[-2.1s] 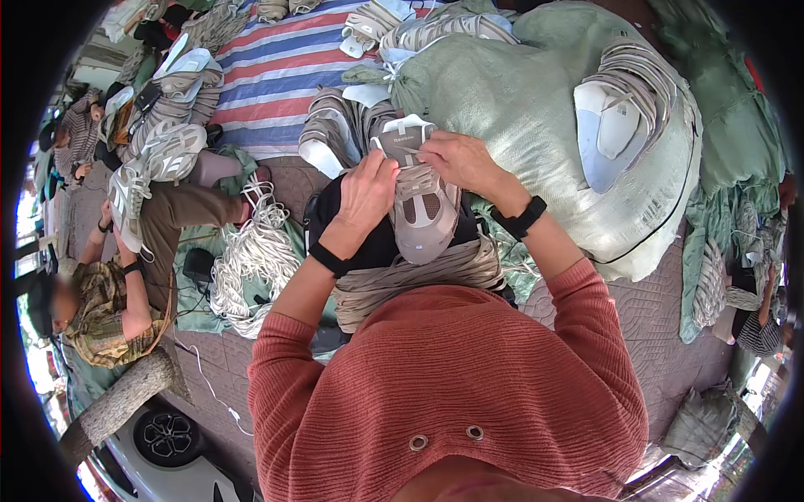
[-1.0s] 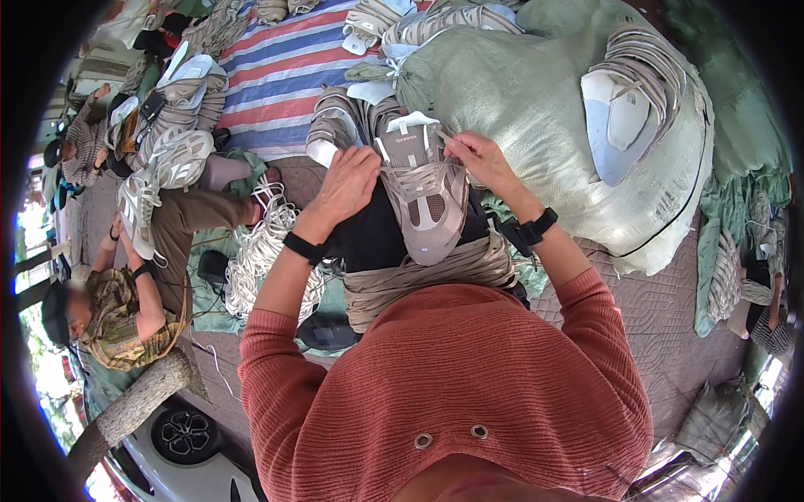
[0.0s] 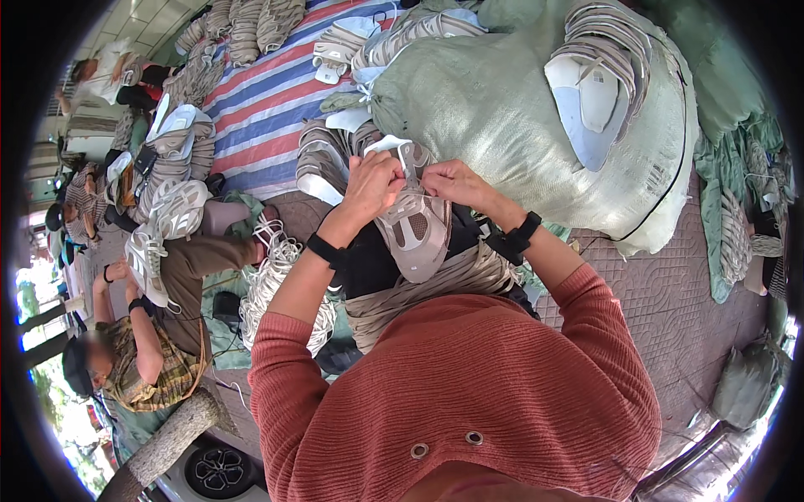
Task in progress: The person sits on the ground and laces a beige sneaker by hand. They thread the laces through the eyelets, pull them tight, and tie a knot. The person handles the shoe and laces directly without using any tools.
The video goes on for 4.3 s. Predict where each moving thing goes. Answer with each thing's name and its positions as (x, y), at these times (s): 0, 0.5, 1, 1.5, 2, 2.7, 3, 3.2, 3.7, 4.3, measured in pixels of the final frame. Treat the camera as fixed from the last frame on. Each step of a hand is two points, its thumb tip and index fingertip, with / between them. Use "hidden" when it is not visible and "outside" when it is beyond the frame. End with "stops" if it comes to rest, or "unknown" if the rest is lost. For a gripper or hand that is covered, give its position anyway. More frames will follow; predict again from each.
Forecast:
beige shoelace: (410, 201) (409, 200) (409, 200) (358, 185) (349, 184) (342, 173) (298, 153) (297, 166) (347, 177) (334, 167)
left hand: (401, 185)/(398, 178) (403, 187)/(401, 177) (400, 177)/(397, 174) (118, 219)/(115, 227) (156, 193)/(162, 189) (117, 181)/(125, 170) (90, 166)/(97, 156) (96, 165)/(102, 159) (140, 208)/(145, 196) (144, 198)/(148, 187)
right hand: (425, 180)/(430, 194) (423, 182)/(428, 196) (418, 182)/(405, 156) (419, 174)/(414, 166) (406, 212)/(406, 209) (409, 187)/(413, 187) (366, 181)/(385, 172) (377, 184)/(391, 183) (395, 167)/(399, 172) (383, 170)/(384, 173)

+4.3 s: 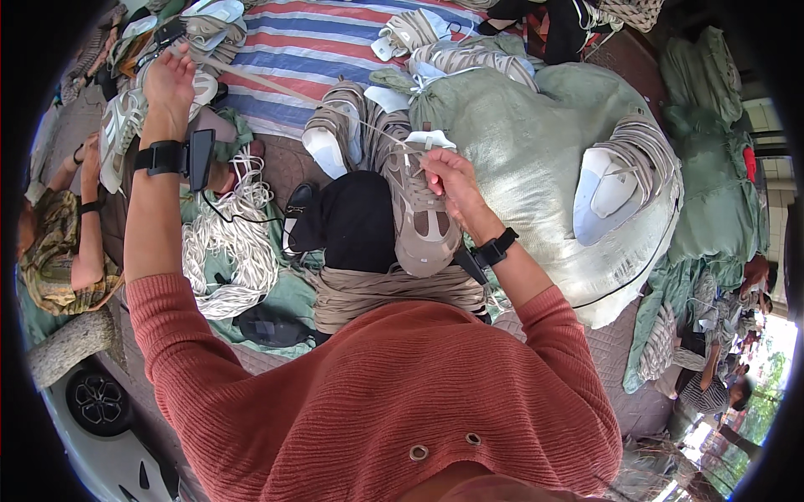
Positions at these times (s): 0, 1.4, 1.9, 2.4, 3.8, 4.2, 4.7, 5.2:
beige shoelace: (383, 133) (472, 211) (419, 190) (412, 188) (420, 195) stops
left hand: (165, 55)/(177, 47) (425, 15)/outside (344, 232)/(377, 225) (366, 236)/(381, 234) (386, 182)/(393, 169) (410, 175)/(412, 172) stops
right hand: (424, 160)/(422, 163) (415, 101)/(405, 62) (681, 261)/(678, 248) (627, 277)/(628, 269) (443, 165)/(443, 162) (444, 165)/(443, 163) (442, 166)/(444, 164) (431, 187)/(436, 185)

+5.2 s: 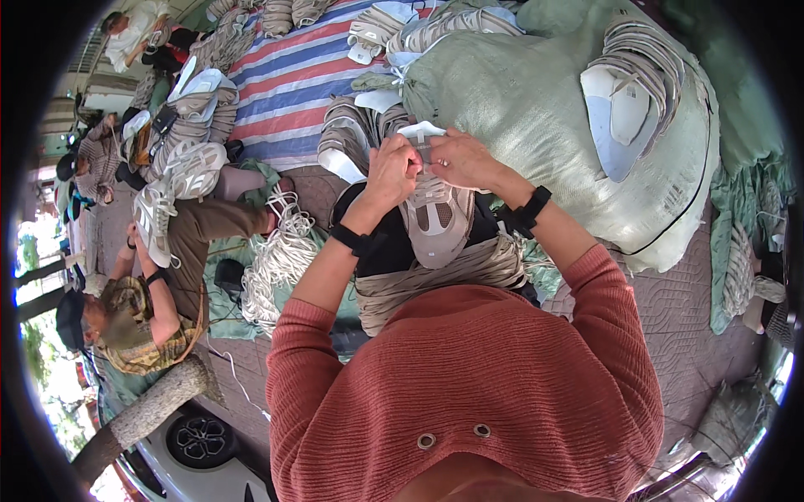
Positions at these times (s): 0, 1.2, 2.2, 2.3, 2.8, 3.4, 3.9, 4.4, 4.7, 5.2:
beige sneaker upper: (432, 201) (433, 196) (435, 199) (436, 198) (436, 200) (433, 197) (430, 182) (439, 194) stops
beige shoelace: (430, 184) (425, 175) (431, 182) (431, 181) (430, 183) (435, 178) (427, 174) (443, 167) (432, 178) (429, 175)
left hand: (415, 169)/(415, 163) (397, 142)/(397, 141) (410, 168)/(407, 163) (413, 167)/(409, 162) (414, 170)/(411, 164) (432, 166)/(426, 159) (461, 234)/(461, 231) (435, 184)/(435, 179) (438, 206)/(440, 198) (432, 202)/(436, 192)
right hand: (433, 173)/(439, 169) (438, 164)/(437, 164) (437, 161)/(437, 155) (433, 161)/(435, 155) (435, 164)/(431, 153) (449, 157)/(453, 167) (438, 154)/(441, 154) (438, 151)/(437, 147) (442, 160)/(443, 160) (443, 157)/(446, 157)

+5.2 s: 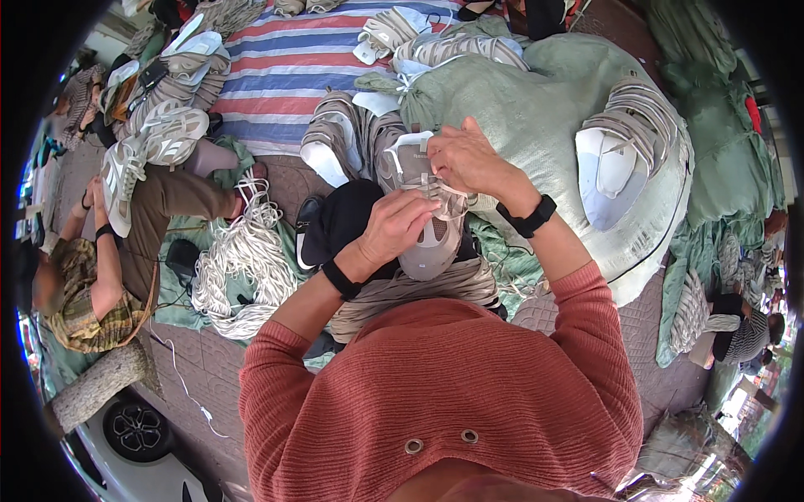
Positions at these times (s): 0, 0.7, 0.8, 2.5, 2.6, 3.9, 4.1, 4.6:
left hand: (428, 215)/(436, 206) (407, 175)/(411, 166) (407, 176)/(412, 166) (371, 175)/(375, 174) (383, 177)/(384, 176) (378, 186)/(374, 179) (379, 181)/(374, 174) (421, 171)/(419, 160)
right hand: (443, 173)/(446, 173) (427, 178)/(425, 158) (427, 178)/(424, 160) (555, 190)/(548, 189) (524, 171)/(516, 171) (457, 115)/(445, 115) (554, 91)/(544, 83) (522, 129)/(513, 134)

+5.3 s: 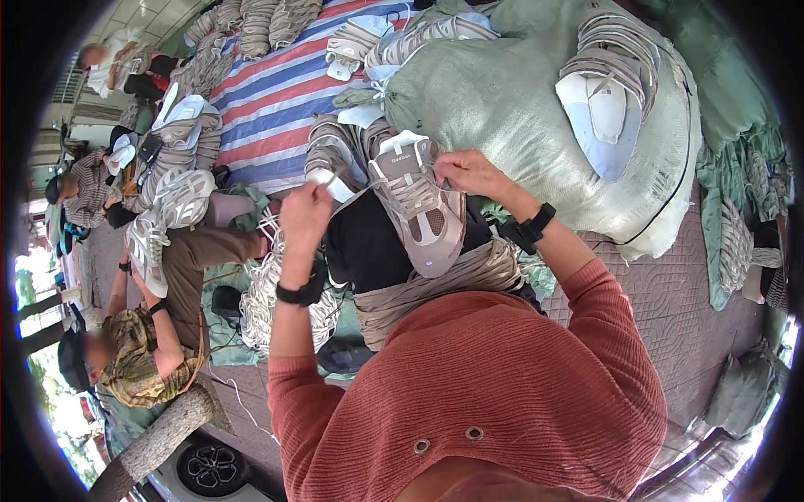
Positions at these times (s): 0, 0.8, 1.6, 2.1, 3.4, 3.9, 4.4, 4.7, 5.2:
beige sneaker upper: (421, 206) (426, 211) (422, 208) (421, 209) (422, 204) (405, 213) (404, 208) (410, 208) (422, 210)
beige shoelace: (410, 190) (424, 193) (377, 175) (381, 178) (350, 177) (401, 183) (415, 182) (416, 182) (421, 192)
left hand: (321, 187)/(320, 191) (415, 168)/(412, 164) (190, 177)/(190, 177) (237, 147)/(244, 152) (193, 234)/(193, 220) (265, 253)/(267, 248) (375, 187)/(372, 186) (380, 187)/(379, 191) (385, 184)/(382, 187)
right hand: (439, 169)/(442, 181) (428, 168)/(421, 143) (428, 169)/(422, 166) (427, 181)/(423, 176) (386, 182)/(385, 174) (526, 143)/(513, 144) (553, 82)/(545, 82) (400, 140)/(400, 147) (395, 177)/(388, 170)

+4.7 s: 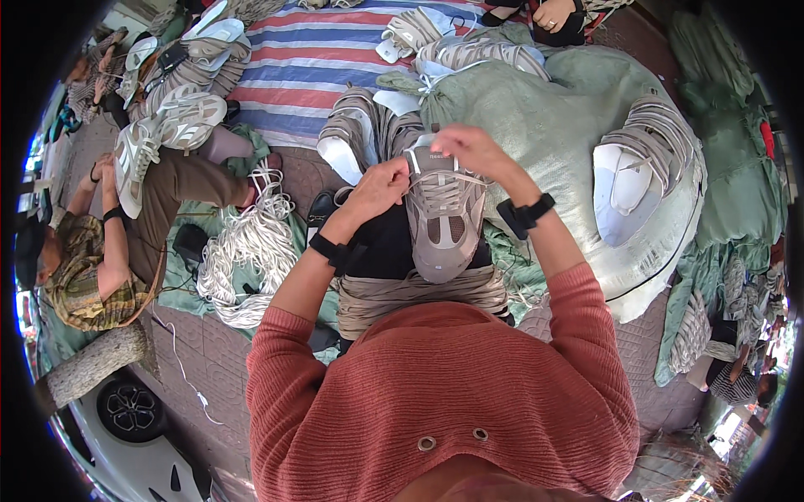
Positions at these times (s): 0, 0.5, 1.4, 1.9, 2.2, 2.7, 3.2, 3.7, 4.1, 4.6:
left hand: (404, 178)/(402, 181) (408, 176)/(404, 178) (393, 170)/(394, 164) (410, 177)/(412, 168) (428, 165)/(427, 152) (327, 136)/(326, 131) (371, 158)/(371, 152) (440, 172)/(441, 163) (443, 173)/(445, 164) (447, 172)/(451, 163)
right hand: (444, 140)/(440, 147) (422, 174)/(417, 164) (418, 171)/(419, 168) (603, 135)/(598, 129) (518, 146)/(510, 153) (505, 155)/(499, 168) (471, 164)/(469, 163) (468, 170)/(464, 176) stops

